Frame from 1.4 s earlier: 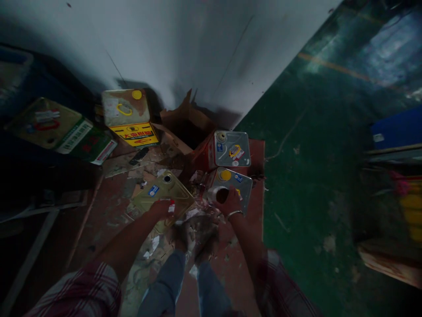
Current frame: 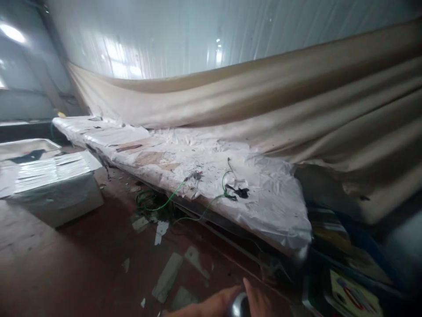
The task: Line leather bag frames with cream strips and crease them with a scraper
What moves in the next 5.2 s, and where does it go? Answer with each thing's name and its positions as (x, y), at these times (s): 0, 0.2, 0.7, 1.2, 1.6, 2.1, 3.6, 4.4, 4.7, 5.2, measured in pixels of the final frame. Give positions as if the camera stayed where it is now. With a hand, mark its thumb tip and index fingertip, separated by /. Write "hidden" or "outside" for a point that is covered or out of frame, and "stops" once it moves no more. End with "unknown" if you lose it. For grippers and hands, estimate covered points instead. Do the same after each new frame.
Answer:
silver spray gun with green hose: (196, 176) (196, 176) (196, 176) (197, 175) (200, 177) (190, 147) (185, 155) (183, 157) (183, 159) (181, 162)
metal paint cup: (240, 306) (189, 242) (158, 176) (170, 159) (173, 155) (171, 156) stops
left hand: outside/(248, 295) (189, 249)/(195, 226) (160, 184)/(159, 173) (170, 162)/(167, 156) (173, 158)/(170, 153) (169, 159)/(170, 154) stops
right hand: (246, 300)/(232, 271) (200, 249)/(192, 226) (155, 178)/(158, 165) (187, 165)/(190, 165) (191, 167)/(196, 165) (176, 138)/(176, 141) (172, 151)/(173, 152) (169, 152)/(169, 154) (168, 154)/(169, 155) (170, 154)/(169, 152)

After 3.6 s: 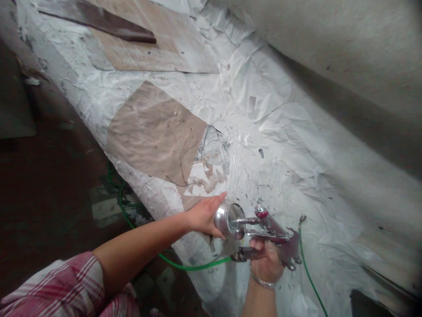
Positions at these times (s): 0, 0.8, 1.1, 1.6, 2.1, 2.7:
silver spray gun with green hose: (276, 238) (270, 245) (265, 251) (254, 257) (254, 261) (232, 264)
left hand: (224, 240)/(227, 193) (225, 240)/(227, 194) (225, 241)/(227, 194) (226, 240)/(230, 195) (226, 236)/(230, 194) (223, 227)/(233, 194)
right hand: (267, 242)/(265, 245) (258, 246)/(250, 252) (246, 248)/(240, 244) (252, 250)/(250, 221) (230, 229)/(239, 199) (226, 218)/(250, 204)

